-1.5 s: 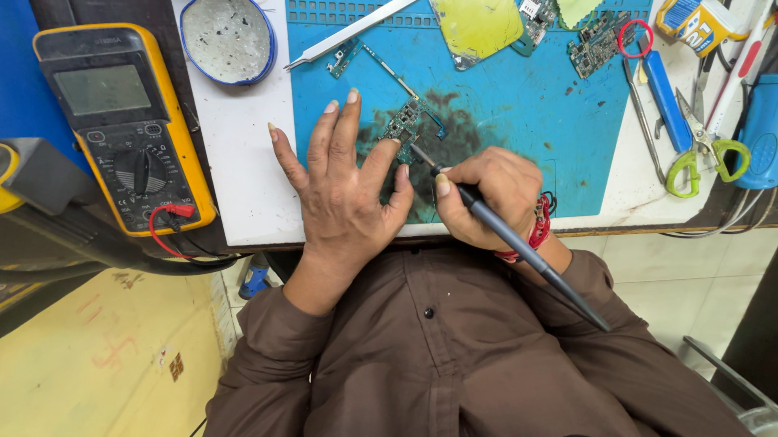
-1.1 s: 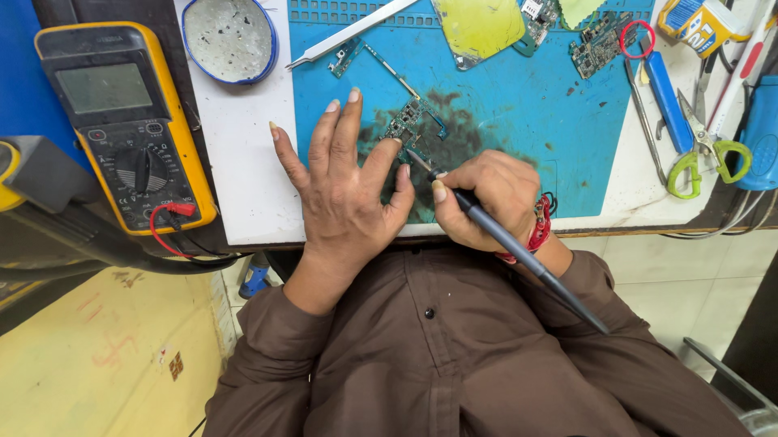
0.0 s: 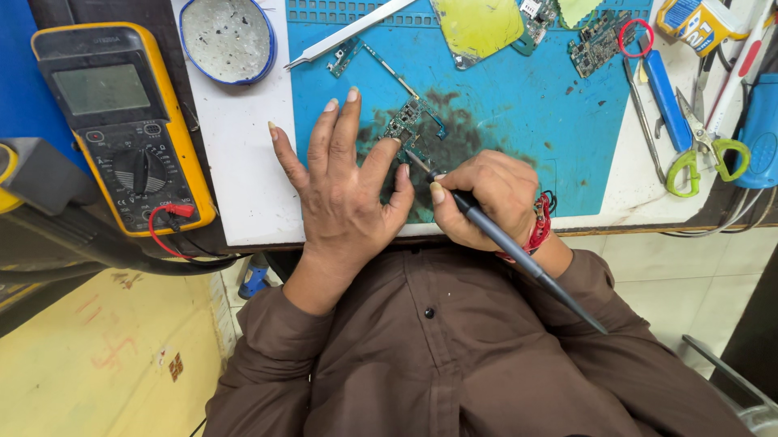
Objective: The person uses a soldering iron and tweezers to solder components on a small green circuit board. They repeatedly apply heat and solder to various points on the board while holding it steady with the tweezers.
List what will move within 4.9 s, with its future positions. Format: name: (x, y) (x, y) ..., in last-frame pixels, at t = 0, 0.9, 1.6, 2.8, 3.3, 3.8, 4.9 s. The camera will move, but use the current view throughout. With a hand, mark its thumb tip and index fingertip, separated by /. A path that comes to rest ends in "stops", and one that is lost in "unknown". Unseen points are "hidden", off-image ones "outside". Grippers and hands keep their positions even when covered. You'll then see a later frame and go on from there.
right hand: (437, 183)/(449, 181) (443, 178)/(457, 167) (431, 185)/(447, 184) (433, 189)/(446, 183) (432, 191)/(446, 184) (434, 187)/(447, 181) (439, 181)/(452, 177)

